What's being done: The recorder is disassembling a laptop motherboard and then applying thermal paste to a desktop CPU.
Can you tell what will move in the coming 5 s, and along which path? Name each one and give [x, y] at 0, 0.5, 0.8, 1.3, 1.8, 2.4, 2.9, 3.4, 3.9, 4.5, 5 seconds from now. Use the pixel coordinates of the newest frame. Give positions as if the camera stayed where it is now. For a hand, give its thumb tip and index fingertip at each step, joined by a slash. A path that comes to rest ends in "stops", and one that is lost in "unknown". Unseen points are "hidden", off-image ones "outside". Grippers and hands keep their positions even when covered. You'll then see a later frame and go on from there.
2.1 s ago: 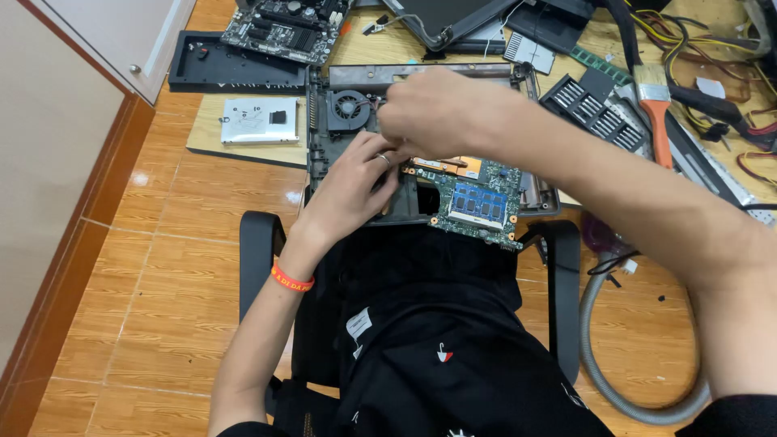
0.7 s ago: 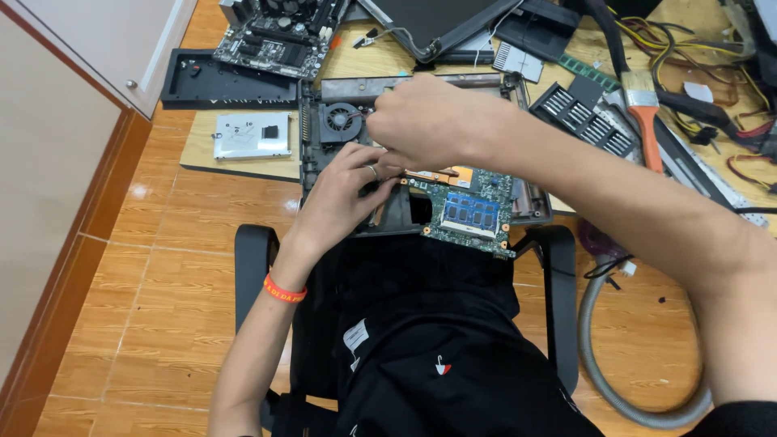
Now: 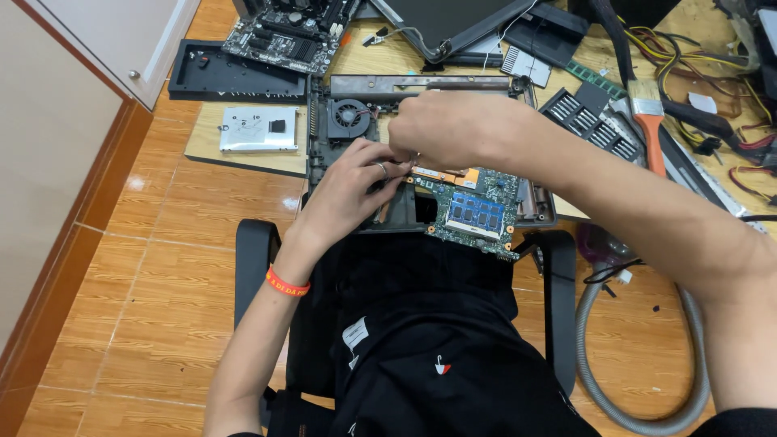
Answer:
green laptop motherboard with copper heat pipe: [469, 191] [470, 183] [464, 183] stops
silver precision screwdriver: [414, 160] [405, 142] [404, 142] [403, 142] [403, 142] [410, 130] [413, 137] [417, 145] [417, 144] [417, 142] hidden
left hand: [399, 187]/[406, 171] [397, 185]/[404, 162] [405, 198]/[406, 161] [402, 195]/[405, 161] [388, 168]/[395, 142] [381, 161]/[389, 129] [382, 161]/[390, 131] [382, 160]/[392, 139] [384, 165]/[388, 125] [385, 163]/[389, 120] [388, 166]/[391, 118]
right hand: [411, 156]/[427, 150] [415, 150]/[417, 140] [425, 143]/[419, 133] [417, 145]/[415, 135] [408, 150]/[408, 138] [414, 145]/[419, 132] [415, 144]/[441, 132] [424, 160]/[420, 143] [417, 144]/[412, 134] [424, 148]/[415, 134] [400, 133]/[438, 131]

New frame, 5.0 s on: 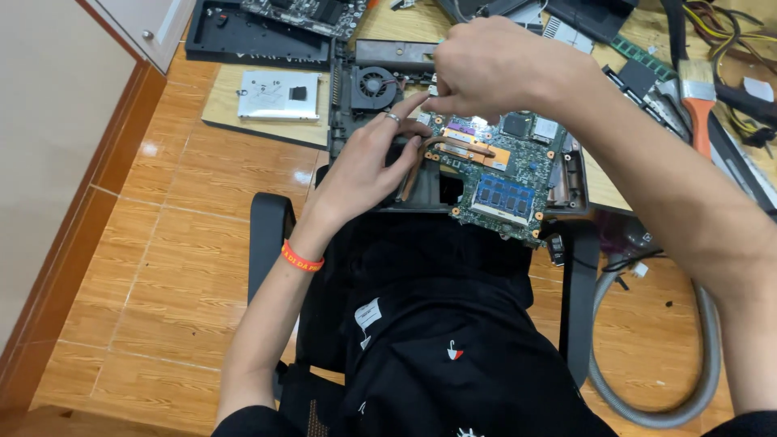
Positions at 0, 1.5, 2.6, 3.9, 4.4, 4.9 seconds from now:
green laptop motherboard with copper heat pipe: [498, 158] [525, 149] [499, 169] [486, 157] [491, 172] [491, 162]
silver precision screwdriver: hidden hidden [467, 85] [515, 124] [516, 130] [583, 112]
left hand: [418, 140]/[426, 88] [456, 129]/[445, 114] [423, 116]/[424, 82] [441, 126]/[411, 71] [448, 142]/[443, 99] [445, 139]/[432, 89]
right hand: [433, 105]/[474, 105] [431, 49]/[412, 98] [444, 101]/[463, 91] [489, 108]/[479, 95] [495, 109]/[482, 102] [580, 80]/[554, 79]

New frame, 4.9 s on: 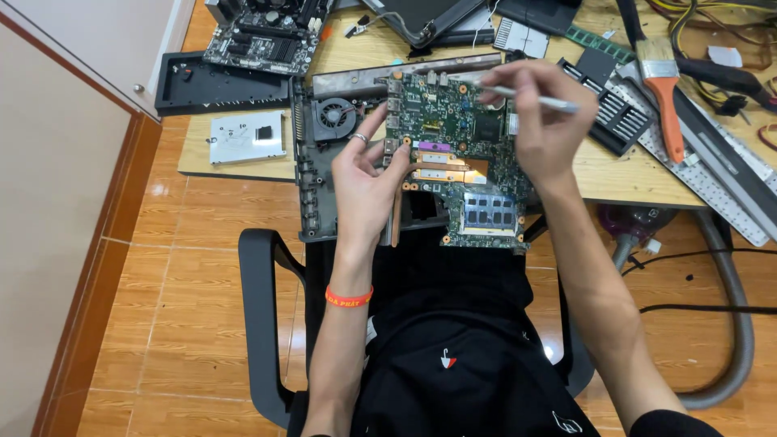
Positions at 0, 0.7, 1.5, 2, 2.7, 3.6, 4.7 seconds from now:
green laptop motherboard with copper heat pipe: [456, 160] [476, 175] [485, 177] [480, 174] [301, 98] [390, 168] [377, 163]
silver precision screwdriver: [532, 98] [589, 86] [588, 114] [598, 114] [489, 146] [470, 112] [470, 112]
left hand: [407, 146]/[388, 101] [404, 156]/[396, 126] [401, 159]/[409, 149] [403, 160]/[394, 128] [239, 146]/[203, 119] [315, 231]/[347, 215] [309, 181]/[303, 130]
right hand: [522, 69]/[498, 72] [607, 66]/[583, 55] [561, 86]/[531, 96] [572, 83]/[540, 90] [489, 146]/[484, 120] [441, 136]/[423, 109] [416, 230]/[438, 128]

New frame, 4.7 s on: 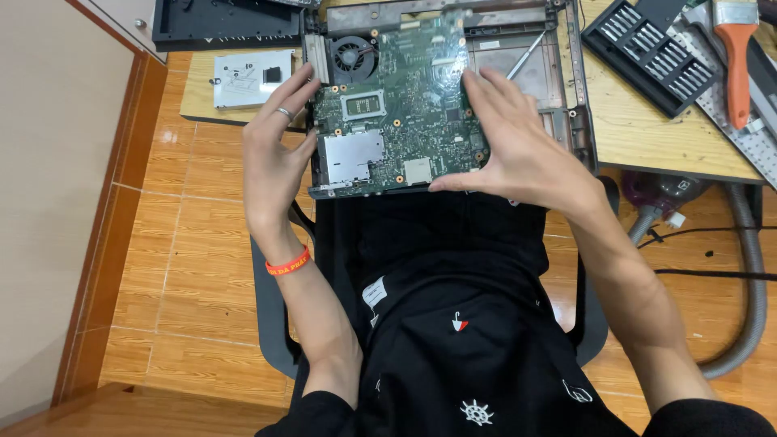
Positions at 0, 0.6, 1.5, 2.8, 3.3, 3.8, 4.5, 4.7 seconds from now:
green laptop motherboard with copper heat pipe: [401, 115] [401, 114] [396, 121] [392, 113] [393, 112] [400, 106] [401, 101] [405, 97]
laptop bottom case with fan: [449, 97] [449, 97] [449, 97] [449, 97] [449, 97] [457, 89] [462, 84] [467, 80]
left hand: [322, 134]/[317, 73] [301, 129]/[322, 78] [311, 111]/[315, 84] [317, 92]/[309, 73] [255, 105]/[276, 104] [328, 134]/[338, 168] [317, 94]/[328, 150] [262, 71]/[299, 121]
right hand: [440, 194]/[473, 75] [434, 193]/[469, 77] [430, 196]/[464, 80] [433, 185]/[458, 81] [436, 219]/[412, 122] [466, 182]/[413, 134] [463, 186]/[414, 134] [463, 178]/[419, 129]

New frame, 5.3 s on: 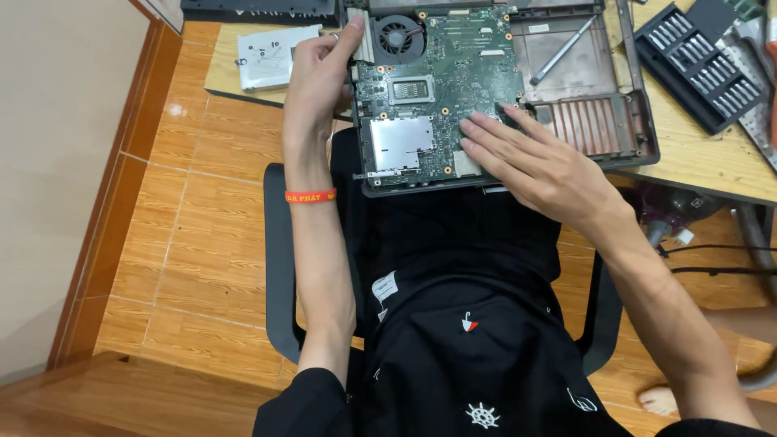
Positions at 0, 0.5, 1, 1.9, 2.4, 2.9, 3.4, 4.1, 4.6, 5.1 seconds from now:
green laptop motherboard with copper heat pipe: [442, 100] [440, 100] [438, 97] [437, 93] [438, 92] [439, 91] [443, 80] [439, 78] [429, 74] [437, 75]
silver precision screwdriver: [563, 50] [563, 50] [563, 50] [563, 50] [563, 50] [563, 50] [563, 50] [563, 50] [563, 50] [580, 35]
laptop bottom case with fan: [500, 87] [501, 86] [499, 86] [497, 80] [493, 81] [498, 77] [498, 73] [498, 70] [488, 64] [495, 63]
left hand: [358, 19]/[361, 67] [370, 34]/[377, 31] [367, 35]/[375, 34] [375, 48]/[376, 28] [366, 47]/[370, 35] [365, 46]/[363, 54] [368, 47]/[351, 3] [371, 75]/[349, 10] [358, 50]/[341, 5] [365, 52]/[347, 6]
right hand: [501, 165]/[464, 138] [498, 191]/[455, 137] [487, 189]/[456, 106] [482, 186]/[445, 104] [417, 161]/[378, 123] [428, 170]/[374, 135] [425, 156]/[377, 123] [423, 175]/[381, 127] [609, 75]/[601, 46] [563, 45]/[565, 27]

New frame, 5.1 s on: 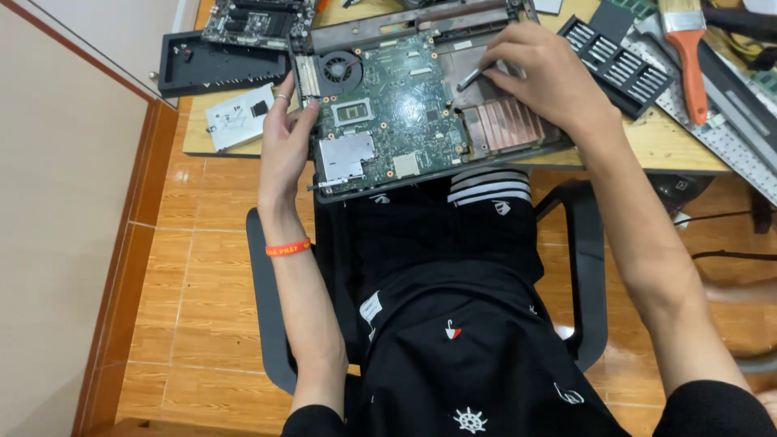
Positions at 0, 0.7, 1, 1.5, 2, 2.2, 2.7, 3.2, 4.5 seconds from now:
green laptop motherboard with copper heat pipe: [386, 115] [382, 114] [384, 112] [386, 111] [383, 112] [379, 112] [383, 104] outside outside
silver precision screwdriver: [477, 73] hidden hidden hidden [480, 70] [486, 67] [571, 9] outside [557, 47]
laptop bottom case with fan: [427, 100] [419, 98] [424, 94] [428, 97] [426, 95] [421, 96] [422, 90] outside outside
left hand: [317, 106]/[297, 70] [312, 104]/[294, 66] [316, 103]/[294, 67] [311, 88]/[295, 61] [330, 106]/[323, 82] [327, 101]/[319, 79] [317, 103]/[294, 74] outside unknown
right hand: [488, 74]/[485, 60] [457, 64]/[441, 26] [456, 63]/[436, 23] [457, 54]/[447, 20] [455, 81]/[453, 62] [469, 77]/[466, 62] outside outside [543, 48]/[541, 34]

